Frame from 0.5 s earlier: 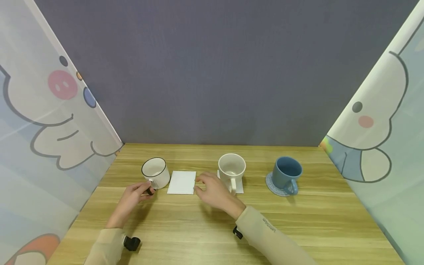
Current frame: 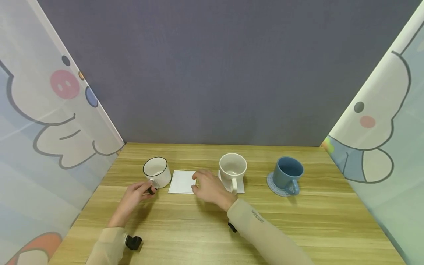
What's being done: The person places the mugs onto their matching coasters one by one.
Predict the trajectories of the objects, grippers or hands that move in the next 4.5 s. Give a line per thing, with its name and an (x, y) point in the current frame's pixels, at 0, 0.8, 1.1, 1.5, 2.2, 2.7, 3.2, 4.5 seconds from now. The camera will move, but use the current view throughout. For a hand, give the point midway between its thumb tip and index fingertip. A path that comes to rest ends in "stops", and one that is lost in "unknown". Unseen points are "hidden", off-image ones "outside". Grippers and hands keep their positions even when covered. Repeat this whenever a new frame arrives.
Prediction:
white mug with black rim: (157, 172) (157, 172) (157, 172) (157, 172) (158, 172) (157, 167) (162, 167) (179, 170)
left hand: (149, 187) (149, 187) (149, 187) (149, 187) (149, 185) (150, 182) (155, 184) (174, 187)

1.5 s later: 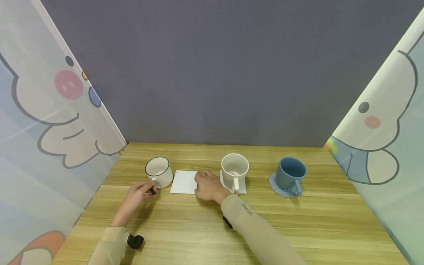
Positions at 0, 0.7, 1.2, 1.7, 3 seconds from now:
white mug with black rim: (159, 172) (159, 171) (159, 167) (164, 167) (181, 170)
left hand: (151, 187) (151, 185) (152, 182) (157, 184) (175, 186)

